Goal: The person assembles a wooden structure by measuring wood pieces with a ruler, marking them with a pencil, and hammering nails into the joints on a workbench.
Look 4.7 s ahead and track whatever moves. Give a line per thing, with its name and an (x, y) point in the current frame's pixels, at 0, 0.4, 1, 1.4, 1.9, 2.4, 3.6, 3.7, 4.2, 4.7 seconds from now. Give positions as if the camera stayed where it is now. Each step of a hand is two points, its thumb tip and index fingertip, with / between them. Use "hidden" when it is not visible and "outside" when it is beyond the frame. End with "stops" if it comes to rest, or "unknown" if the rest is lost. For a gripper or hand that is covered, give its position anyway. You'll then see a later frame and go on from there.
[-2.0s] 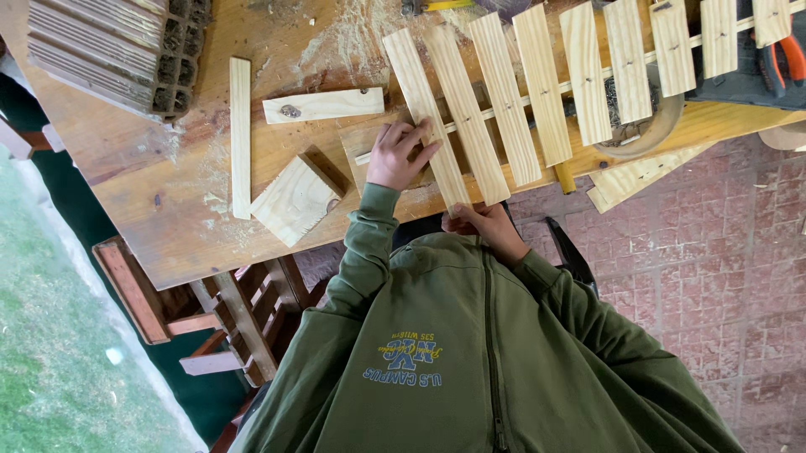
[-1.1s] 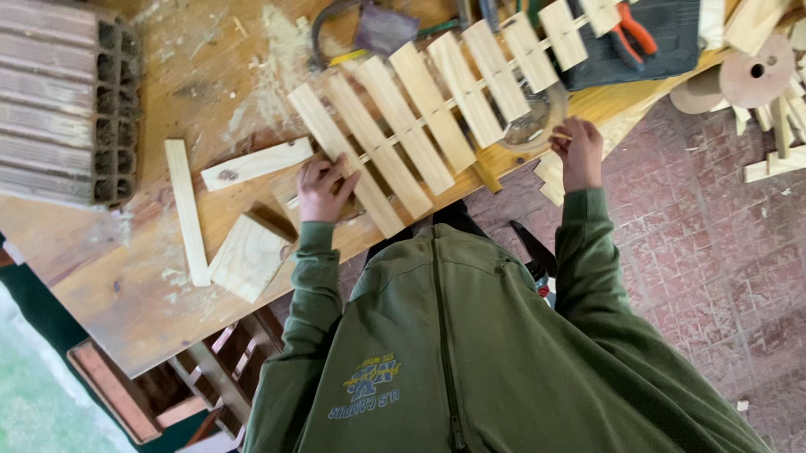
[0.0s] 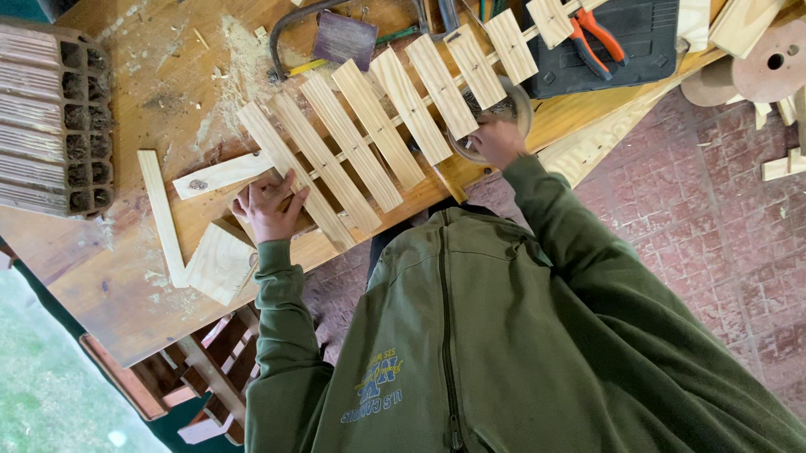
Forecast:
right hand: (469, 138)/(470, 139) (478, 131)/(481, 131) (507, 136)/(510, 130) (440, 199)/(473, 174) (427, 195)/(438, 184) (507, 137)/(529, 137) (500, 127)/(506, 116) (504, 149)/(500, 112) (504, 119)/(501, 116) (508, 134)/(509, 130)

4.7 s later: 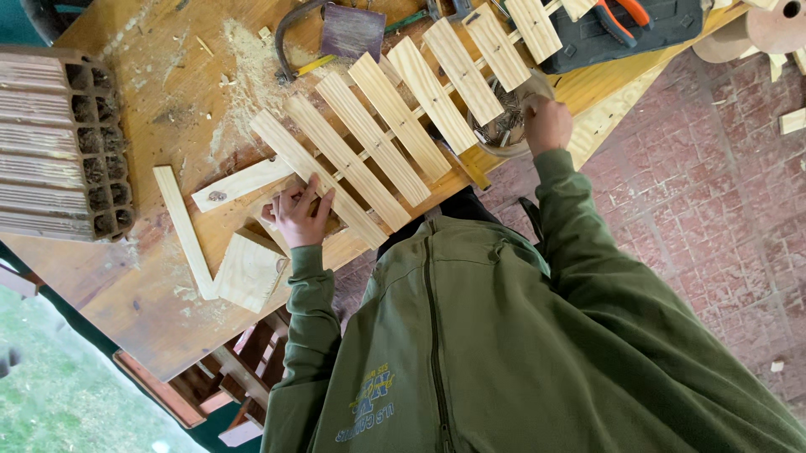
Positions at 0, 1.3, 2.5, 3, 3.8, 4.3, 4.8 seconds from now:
small metal nail: (529, 108) (496, 146) (382, 189) (347, 182) (356, 194) (355, 190) (345, 182)
right hand: (527, 110)/(527, 106) (509, 147)/(508, 141) (402, 195)/(386, 183) (355, 180)/(347, 177) (359, 195)/(359, 197) (358, 193)/(358, 195) (352, 182)/(344, 184)

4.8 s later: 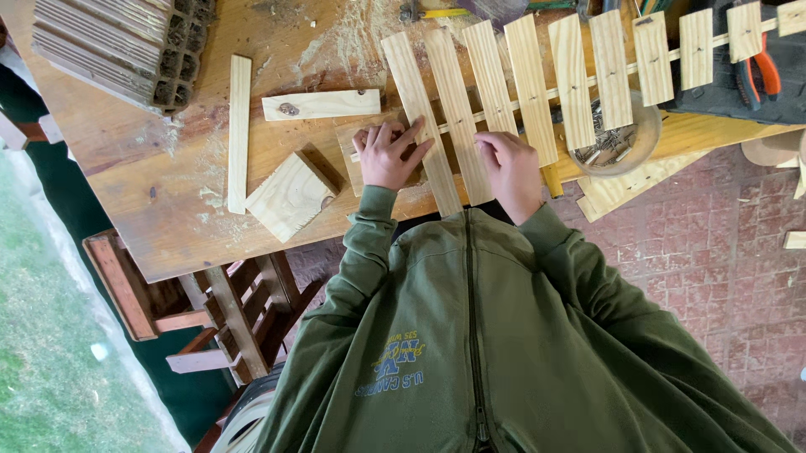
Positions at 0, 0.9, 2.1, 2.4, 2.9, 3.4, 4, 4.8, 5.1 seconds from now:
small metal nail: (476, 140) (476, 140) (430, 128) (429, 129) (427, 129) (428, 128) (426, 126) (422, 124) hidden
right hand: (481, 143)/(475, 141) (482, 144)/(481, 139) (437, 127)/(431, 127) (436, 129)/(430, 130) (436, 132)/(429, 133) (436, 131)/(430, 131) (431, 131)/(427, 131) (429, 129)/(423, 125) (432, 134)/(432, 124)

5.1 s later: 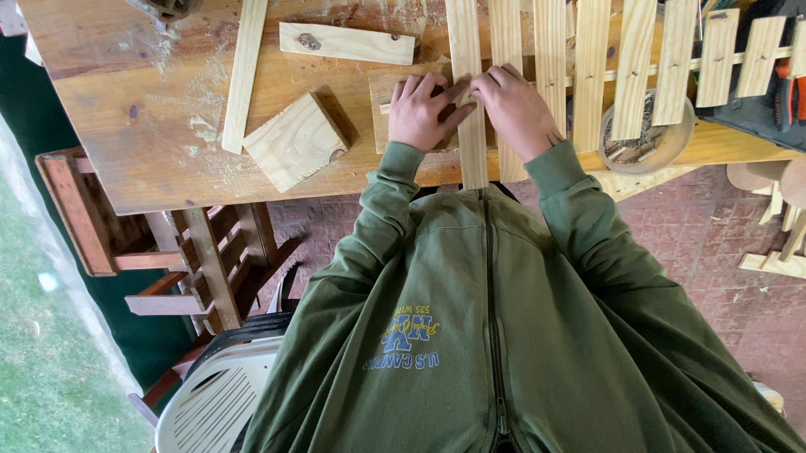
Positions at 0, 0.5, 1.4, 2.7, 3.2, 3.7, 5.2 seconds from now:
left hand: (473, 107)/(466, 78) (472, 106)/(464, 81) (469, 108)/(462, 84) (467, 103)/(459, 89) (467, 104)/(457, 92) stops

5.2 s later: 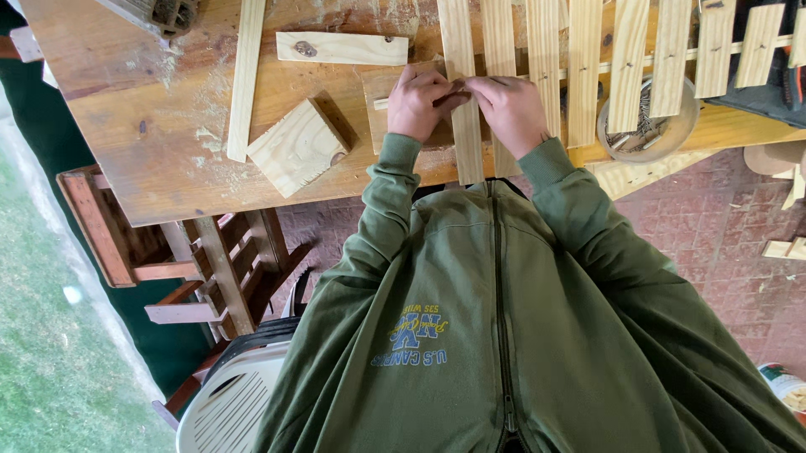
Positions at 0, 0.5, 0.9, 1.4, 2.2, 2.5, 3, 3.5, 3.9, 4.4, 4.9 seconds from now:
left hand: (467, 98)/(452, 93) (466, 98)/(450, 93) (467, 98)/(453, 92) (461, 93)/(452, 93) (465, 99)/(455, 81) (465, 98)/(466, 79) (465, 101)/(466, 79) (466, 100)/(463, 85) (464, 97)/(462, 75) stops

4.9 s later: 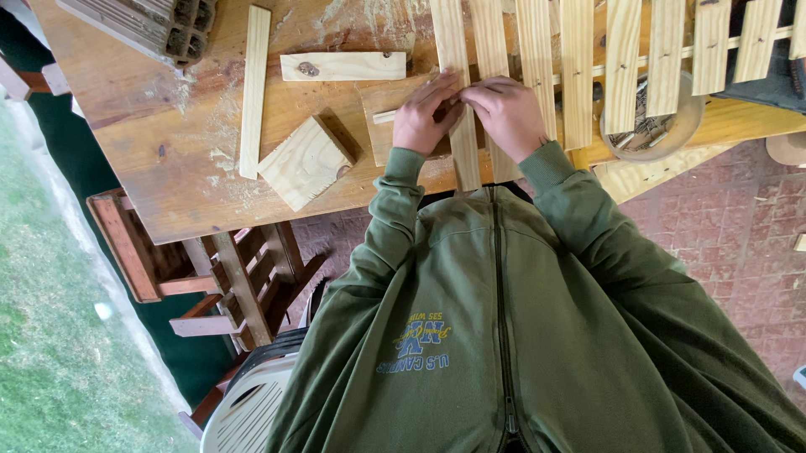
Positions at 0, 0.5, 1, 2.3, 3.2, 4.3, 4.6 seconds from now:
left hand: (462, 106)/(459, 87) (458, 104)/(458, 87) (458, 104)/(458, 90) (461, 106)/(459, 87) (461, 106)/(459, 85) (460, 105)/(455, 105) (461, 109)/(461, 106)
right hand: (467, 97)/(462, 95) (464, 98)/(459, 100) (464, 101)/(461, 103) (466, 99)/(461, 96) (467, 97)/(460, 97) (572, 124)/(568, 121) (609, 167)/(611, 162)

